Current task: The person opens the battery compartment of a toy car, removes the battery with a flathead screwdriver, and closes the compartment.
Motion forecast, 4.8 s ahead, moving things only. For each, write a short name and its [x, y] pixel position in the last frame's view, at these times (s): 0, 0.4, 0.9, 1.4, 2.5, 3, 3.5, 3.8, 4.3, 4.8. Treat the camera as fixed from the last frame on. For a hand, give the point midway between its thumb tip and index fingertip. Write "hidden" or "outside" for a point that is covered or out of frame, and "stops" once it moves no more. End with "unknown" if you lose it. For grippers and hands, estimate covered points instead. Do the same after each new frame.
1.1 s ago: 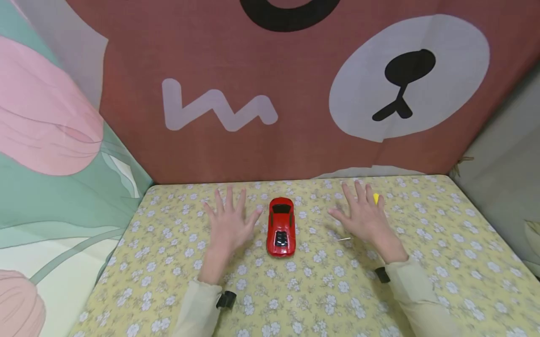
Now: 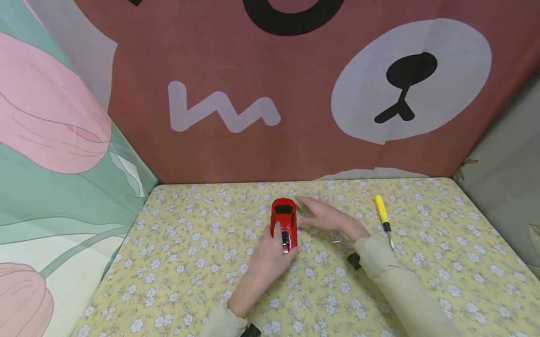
red toy car: [284, 225] [283, 224] [281, 223] [283, 224] [288, 223] [286, 223] [291, 223] [295, 219] [302, 214] [304, 212]
left hand: [291, 236] [291, 235] [280, 234] [277, 233] [278, 229] [274, 227] [278, 222] [281, 214] [286, 204] [288, 205]
right hand: [298, 208] [292, 209] [296, 212] [300, 210] [301, 217] [299, 218] [306, 216] [313, 209] [325, 201] [330, 198]

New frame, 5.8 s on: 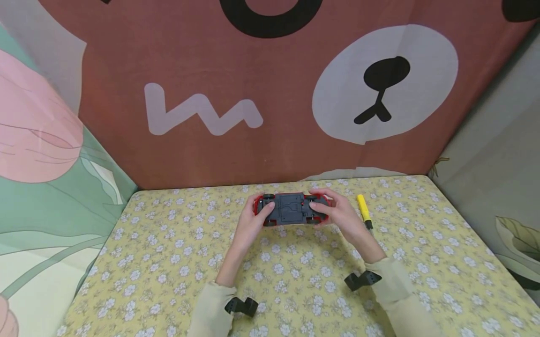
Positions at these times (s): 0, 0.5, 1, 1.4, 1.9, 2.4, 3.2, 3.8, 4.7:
right hand: [312, 198] [313, 198] [314, 197] [315, 198] [315, 198] [312, 200] [322, 194] [316, 206] [305, 214]

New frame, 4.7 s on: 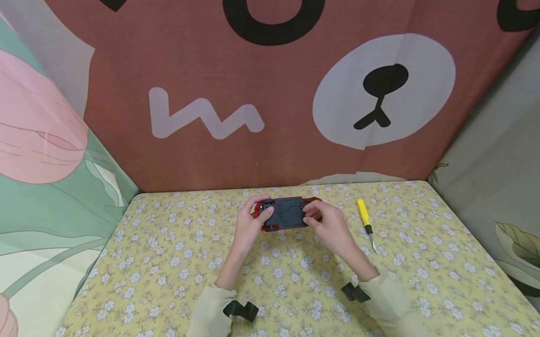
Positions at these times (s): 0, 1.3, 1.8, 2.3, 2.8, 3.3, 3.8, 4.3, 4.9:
black battery cover: [290, 213] [293, 213] [293, 213] [295, 212] [297, 214] [297, 214] [312, 205] [322, 202] [332, 199]
right hand: [305, 217] [308, 217] [306, 214] [306, 210] [304, 207] [304, 208] [320, 198] [333, 193] [344, 189]

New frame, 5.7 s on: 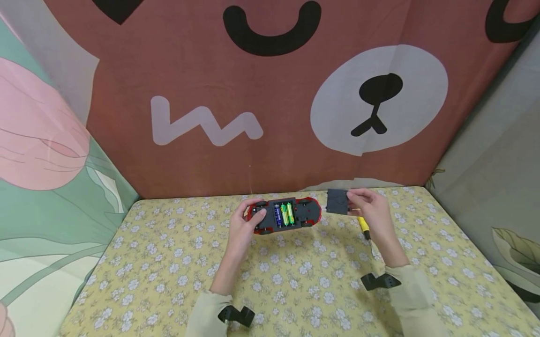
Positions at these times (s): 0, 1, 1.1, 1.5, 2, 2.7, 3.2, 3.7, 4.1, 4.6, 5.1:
black battery cover: [337, 201] [338, 207] [337, 206] [336, 210] [335, 215] [334, 220] [334, 223] [334, 225] stops
right hand: [350, 193] [350, 198] [349, 199] [348, 202] [346, 207] [343, 214] [343, 216] [344, 218] [344, 221] stops

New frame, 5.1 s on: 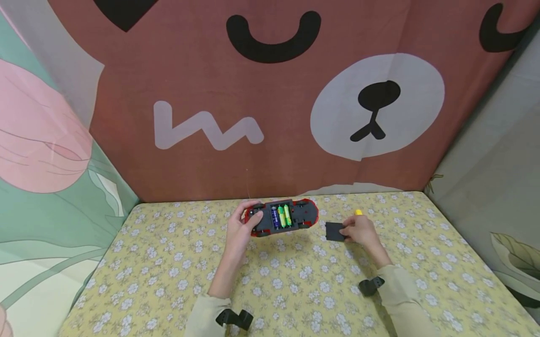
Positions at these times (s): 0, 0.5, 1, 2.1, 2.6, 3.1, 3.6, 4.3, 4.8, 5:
yellow-handled screwdriver: [359, 213] [359, 213] [359, 213] [363, 227] [364, 217] [356, 185] [352, 172] [325, 181] [309, 184] [306, 186]
right hand: [345, 229] [345, 227] [360, 217] [365, 227] [365, 213] [357, 184] [348, 177] [323, 185] [308, 190] [305, 191]

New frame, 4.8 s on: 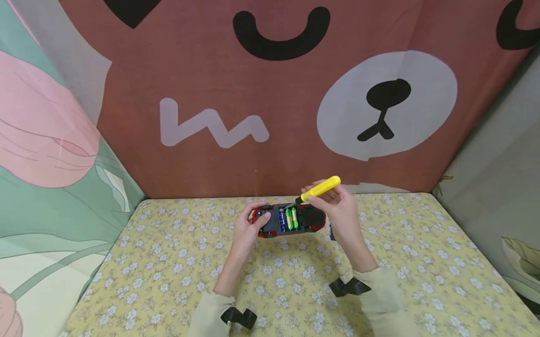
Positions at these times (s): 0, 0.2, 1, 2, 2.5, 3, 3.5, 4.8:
yellow-handled screwdriver: [312, 193] [310, 194] [313, 191] [316, 193] [311, 199] [307, 212] [313, 234] [324, 198]
right hand: [313, 190] [310, 191] [311, 190] [313, 191] [306, 202] [302, 219] [303, 242] [318, 200]

